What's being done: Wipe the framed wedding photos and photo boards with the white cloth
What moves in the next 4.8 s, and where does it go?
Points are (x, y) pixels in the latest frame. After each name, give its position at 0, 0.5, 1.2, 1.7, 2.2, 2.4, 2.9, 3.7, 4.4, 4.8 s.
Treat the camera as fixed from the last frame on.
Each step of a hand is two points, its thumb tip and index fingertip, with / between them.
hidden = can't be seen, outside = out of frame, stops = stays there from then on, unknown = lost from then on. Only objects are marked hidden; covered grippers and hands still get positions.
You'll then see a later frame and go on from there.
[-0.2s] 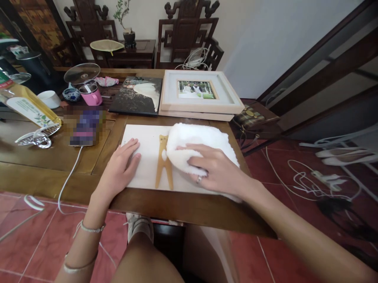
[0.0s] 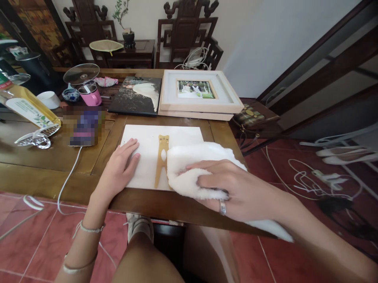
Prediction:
white fluffy cloth: (198, 164) (198, 135) (198, 143) (196, 142) (192, 145) (192, 128) (191, 155) (193, 130) (189, 130) (180, 145)
right hand: (200, 189)/(215, 204) (181, 157)/(180, 159) (186, 162)/(193, 169) (175, 168)/(175, 170) (182, 166)/(186, 173) (172, 149)/(173, 151) (184, 179)/(196, 189) (175, 149)/(180, 154) (172, 147)/(172, 149) (163, 175)/(159, 175)

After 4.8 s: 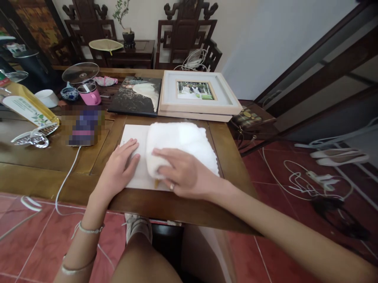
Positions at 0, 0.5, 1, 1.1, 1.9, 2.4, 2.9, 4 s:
white fluffy cloth: (180, 145) (174, 142) (167, 146) (167, 161) (151, 161) (164, 126) (190, 128) (204, 156)
left hand: (138, 155)/(142, 145) (138, 156)/(140, 145) (134, 154)/(141, 144) (134, 153)/(140, 144) (119, 148)/(129, 133) (138, 155)/(140, 144) (137, 156)/(139, 146) (120, 140)/(129, 137)
right hand: (163, 176)/(159, 176) (156, 169)/(153, 166) (146, 175)/(143, 170) (150, 196)/(148, 192) (139, 204)/(138, 203) (141, 139)/(146, 144) (170, 134)/(180, 141) (197, 171)/(220, 183)

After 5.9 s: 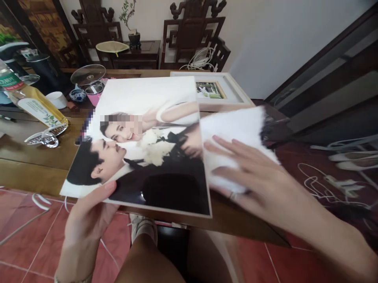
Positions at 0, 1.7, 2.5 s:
white fluffy cloth: (233, 141) (217, 173) (217, 173)
white photo board with couple close-up and stand: (145, 143) (135, 69) hidden
black wedding photo board: (93, 126) (136, 95) (132, 149)
left hand: (115, 177)/(112, 149) (127, 101)/(121, 100) (122, 171)/(118, 171)
right hand: (220, 179)/(216, 174) (148, 78)/(131, 66) unknown

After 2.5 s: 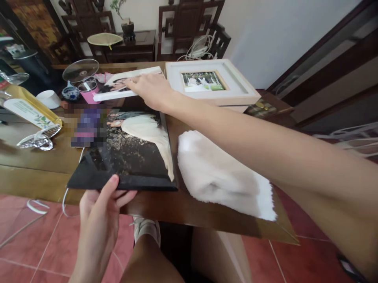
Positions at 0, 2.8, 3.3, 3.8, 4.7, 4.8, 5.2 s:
white fluffy cloth: (220, 173) hidden hidden (293, 111) (221, 137) (224, 155) (230, 132)
black wedding photo board: (129, 149) (161, 185) (174, 157) (179, 155) (179, 156) (177, 156) (182, 156)
left hand: (120, 175)/(115, 174) (111, 184)/(112, 171) (144, 155)/(138, 137) (145, 157)/(138, 141) (149, 153)/(145, 136) stops

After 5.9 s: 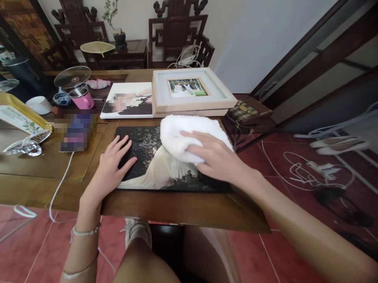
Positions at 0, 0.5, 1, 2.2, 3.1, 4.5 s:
white fluffy cloth: (194, 136) (203, 172) (194, 123) (211, 174) (186, 187) (170, 141)
left hand: (135, 157)/(135, 141) (134, 157)/(131, 138) (133, 157)/(131, 140) (129, 155)/(130, 141) stops
right hand: (199, 158)/(180, 155) (209, 197)/(203, 209) (199, 142)/(187, 140) (219, 207)/(218, 218) (197, 219)/(180, 226) (168, 169)/(152, 162)

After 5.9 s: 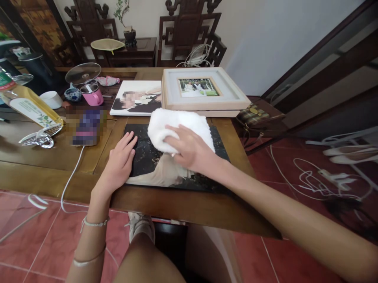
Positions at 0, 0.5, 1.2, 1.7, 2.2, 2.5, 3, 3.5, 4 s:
white fluffy cloth: (178, 130) (171, 180) (154, 153) (183, 131) (145, 120) (195, 120) (212, 178) (209, 121) (225, 185)
black wedding photo board: (175, 157) (176, 150) (178, 155) (174, 157) (174, 158) (175, 157) stops
left hand: (134, 150)/(140, 138) (135, 151)/(141, 138) (115, 142)/(124, 126) (140, 153)/(143, 139) (140, 153)/(146, 142) stops
right hand: (174, 154)/(158, 143) (178, 215)/(154, 211) (150, 184)/(132, 184) (177, 149)/(172, 150) (143, 132)/(134, 134) (193, 135)/(203, 139) (226, 218)/(215, 227) (205, 137)/(217, 143) (234, 225)/(234, 237)

